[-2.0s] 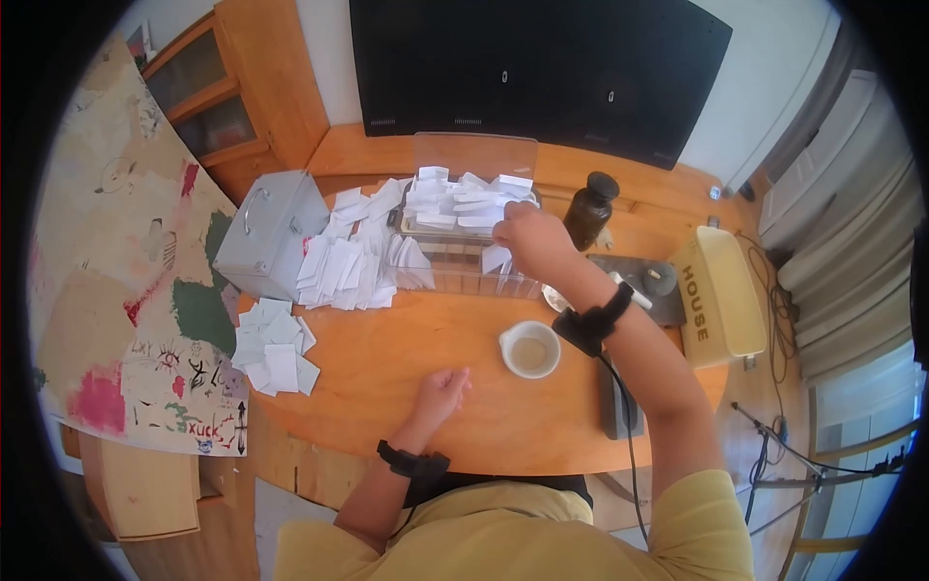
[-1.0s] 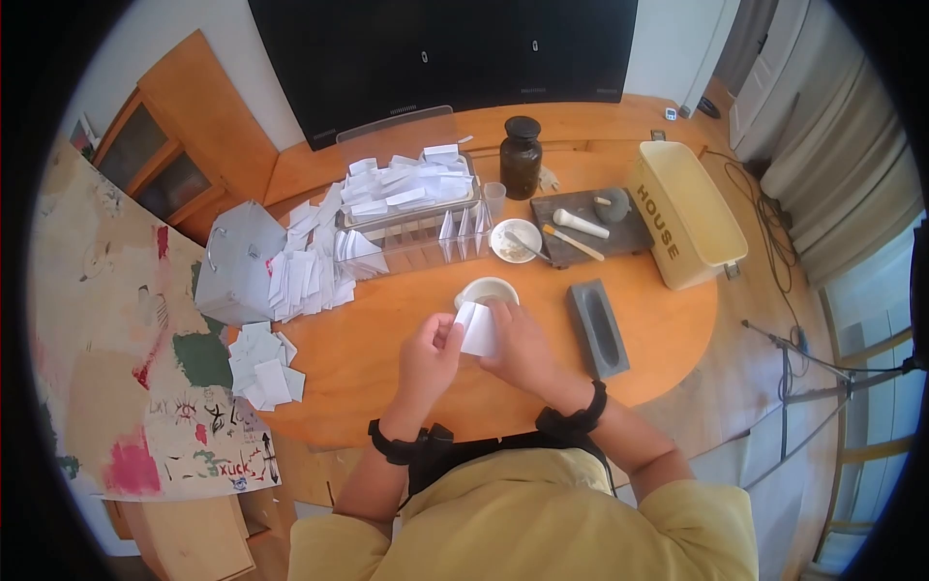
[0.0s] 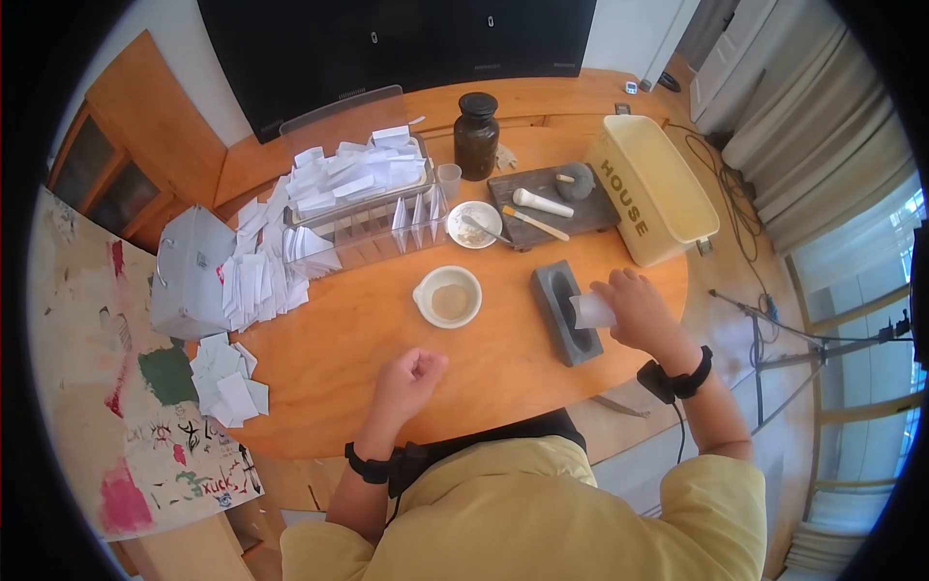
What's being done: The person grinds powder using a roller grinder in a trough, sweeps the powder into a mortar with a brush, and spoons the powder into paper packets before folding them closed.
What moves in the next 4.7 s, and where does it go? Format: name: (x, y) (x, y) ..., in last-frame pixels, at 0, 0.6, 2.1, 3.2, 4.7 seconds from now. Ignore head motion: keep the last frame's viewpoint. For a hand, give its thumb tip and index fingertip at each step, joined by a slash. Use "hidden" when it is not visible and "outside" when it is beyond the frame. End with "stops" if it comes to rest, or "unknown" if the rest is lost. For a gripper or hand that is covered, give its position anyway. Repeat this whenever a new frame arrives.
white paper packet: (592, 311) (571, 303) (449, 329) hidden hidden
left hand: (442, 361)/(438, 366) (425, 367)/(423, 371) (443, 358)/(432, 347) (389, 218)/(385, 220) (483, 309)/(474, 300)
right hand: (618, 317)/(599, 292) (591, 302)/(586, 293) (434, 372)/(456, 316) (511, 380)/(526, 328) (502, 342)/(514, 292)

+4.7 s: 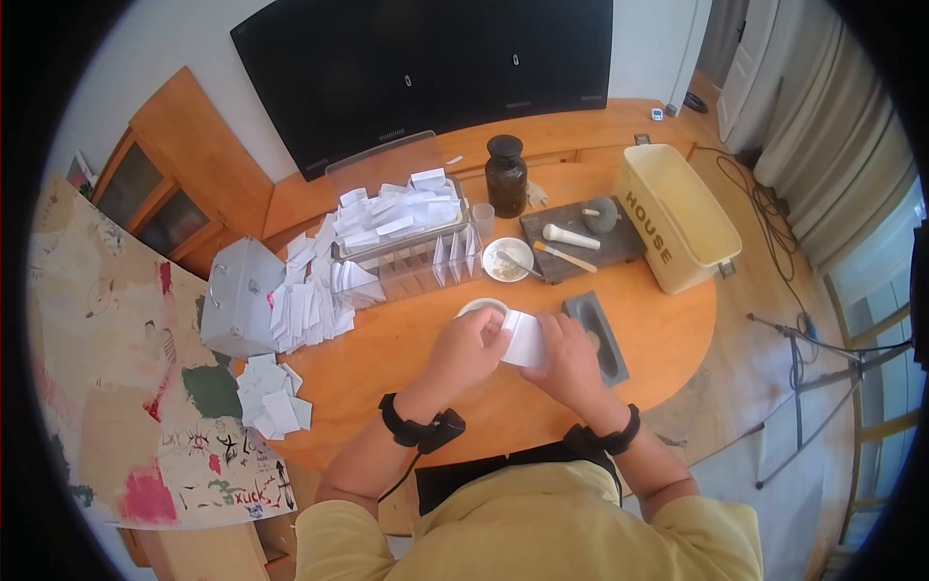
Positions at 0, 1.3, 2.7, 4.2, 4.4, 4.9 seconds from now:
white paper packet: (523, 338) (514, 359) (594, 334) (603, 338) (553, 334) (390, 346)
left hand: (510, 336)/(502, 327) (503, 360)/(491, 356) (462, 385)/(462, 389) (502, 389)/(493, 376) (520, 388)/(506, 360) (379, 351)/(382, 354)
right hand: (529, 366)/(539, 320) (528, 382)/(528, 342) (613, 328)/(613, 326) (596, 366)/(614, 320) (527, 370)/(553, 320) (453, 395)/(467, 328)

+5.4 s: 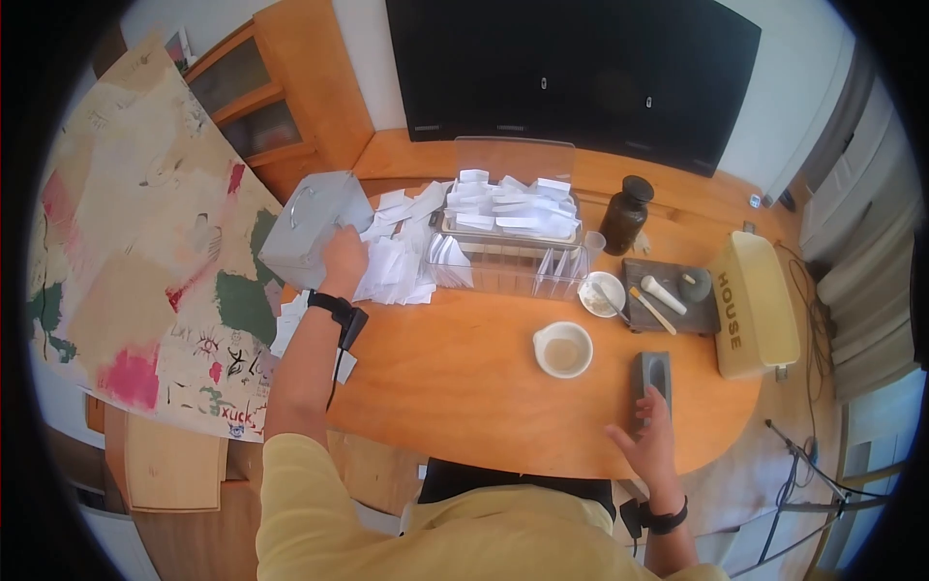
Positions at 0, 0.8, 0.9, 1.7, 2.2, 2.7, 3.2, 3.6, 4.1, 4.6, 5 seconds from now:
white paper packet: hidden (546, 263) (549, 255) (599, 358) (589, 370) (681, 406) (671, 400) (667, 395) (671, 393) (679, 389) (558, 355)
left hand: (366, 243)/(349, 235) (540, 247)/(534, 247) (545, 236)/(539, 238) (598, 353)/(598, 325) (577, 362)/(573, 355) (558, 364)/(554, 363) (541, 374)/(538, 374) unknown
right hand: (607, 431)/(648, 387) (627, 430)/(663, 393) (621, 424)/(658, 387) (592, 381)/(619, 352) (588, 391)/(613, 359) (691, 424)/(696, 393) (691, 399)/(688, 393) (685, 394)/(684, 390) (691, 394)/(687, 381) (663, 410)/(694, 377) (529, 383)/(575, 342)

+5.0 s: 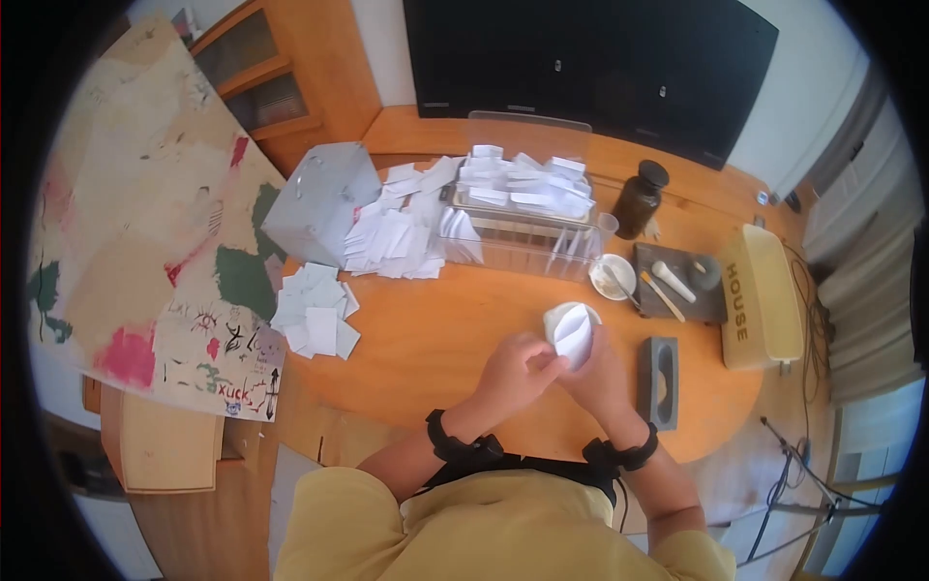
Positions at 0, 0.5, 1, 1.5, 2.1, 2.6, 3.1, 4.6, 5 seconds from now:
white paper packet: (572, 336) (362, 217) hidden hidden hidden hidden hidden hidden hidden
white paper packet: hidden hidden (557, 247) (598, 273) (585, 335) (617, 360) (686, 376) (641, 361) (429, 262)
left hand: (564, 365)/(553, 351) (355, 212)/(347, 215) (554, 244)/(546, 243) (584, 260)/(572, 264) (579, 327)/(574, 311) (594, 353)/(582, 347) (560, 373)/(553, 373) (618, 388)/(613, 368) (418, 264)/(404, 272)
right hand: (541, 363)/(588, 323) (568, 403)/(610, 354) (588, 408)/(610, 386) (589, 337)/(640, 291) (579, 358)/(603, 320) (616, 387)/(640, 348) (703, 381)/(701, 369) (620, 390)/(657, 361) (541, 380)/(585, 323)

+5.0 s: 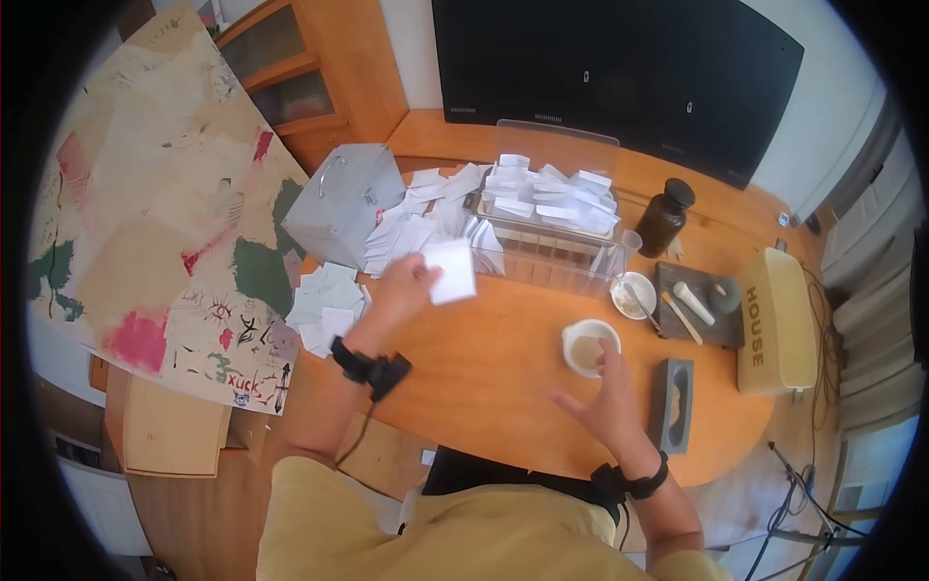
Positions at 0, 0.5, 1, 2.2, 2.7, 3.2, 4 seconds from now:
white paper packet: hidden hidden (599, 268) (673, 350) (670, 390) (710, 406) (691, 399)
left hand: (439, 272)/(425, 279) (517, 235)/(507, 230) (594, 249)/(589, 251) (666, 332)/(657, 333) (665, 383)/(659, 372) (652, 387)/(641, 373) (623, 395)/(611, 386)
right hand: (556, 398)/(605, 342) (614, 419)/(652, 383) (620, 440)/(636, 427) (653, 376)/(708, 336) (658, 410)/(694, 379) (711, 424)/(726, 395) (704, 401)/(705, 395)

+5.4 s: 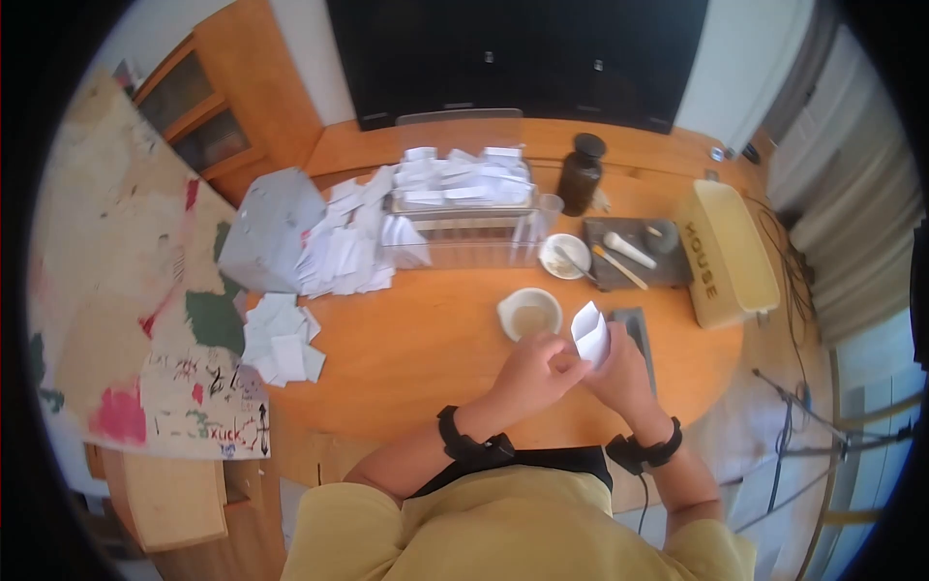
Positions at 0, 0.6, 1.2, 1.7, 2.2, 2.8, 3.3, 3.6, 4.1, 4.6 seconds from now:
white paper packet: (589, 334) (309, 234) hidden hidden hidden hidden hidden hidden hidden hidden
white paper packet: hidden hidden hidden (528, 235) (532, 291) (544, 340) (620, 350) (654, 348) (641, 336) (663, 345)
left hand: (583, 367)/(572, 351) (297, 234)/(291, 235) (514, 229)/(509, 232) (515, 222)/(509, 220) (516, 280)/(508, 282) (531, 334)/(526, 322) (539, 348)/(530, 348) (541, 370)/(531, 372) (532, 375)/(525, 377) (542, 375)/(535, 373)
right hand: (561, 367)/(602, 333) (545, 393)/(580, 339) (555, 393)/(571, 372) (559, 395)/(573, 383) (528, 333)/(567, 274) (550, 367)/(565, 321) (631, 374)/(640, 333) (675, 356)/(669, 336) (661, 336)/(657, 332) (677, 363)/(677, 332)

